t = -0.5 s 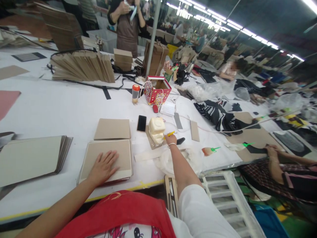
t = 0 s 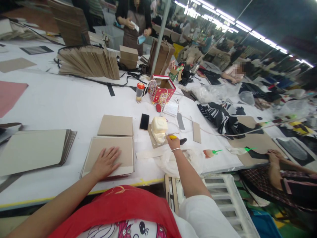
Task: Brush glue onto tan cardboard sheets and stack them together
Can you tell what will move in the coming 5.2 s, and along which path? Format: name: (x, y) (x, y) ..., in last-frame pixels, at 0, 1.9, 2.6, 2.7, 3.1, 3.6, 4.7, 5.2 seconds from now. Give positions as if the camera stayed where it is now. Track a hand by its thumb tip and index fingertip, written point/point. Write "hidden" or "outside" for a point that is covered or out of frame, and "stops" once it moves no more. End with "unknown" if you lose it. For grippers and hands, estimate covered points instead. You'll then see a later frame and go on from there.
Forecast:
white tape strip: (150, 154) (150, 154) (150, 154) (150, 154) (147, 154) (146, 154) (121, 147) (110, 138)
left hand: (119, 163)/(121, 152) (118, 163)/(119, 154) (118, 162)/(119, 153) (119, 162)/(119, 153) (118, 162)/(119, 153) (120, 162)/(121, 152) (107, 148)/(107, 148) (94, 140)/(93, 137)
right hand: (167, 137)/(166, 138) (171, 135)/(171, 138) (158, 144)/(159, 144) (149, 152)/(150, 151) (146, 158)/(147, 158) (150, 157)/(149, 158) (135, 145)/(137, 148) (125, 139)/(129, 143)

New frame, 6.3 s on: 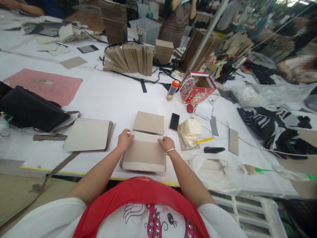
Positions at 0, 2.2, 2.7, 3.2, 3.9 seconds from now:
stack of tan cardboard sheets with white edges: (145, 152) (145, 152) (145, 152) (140, 150) (138, 149)

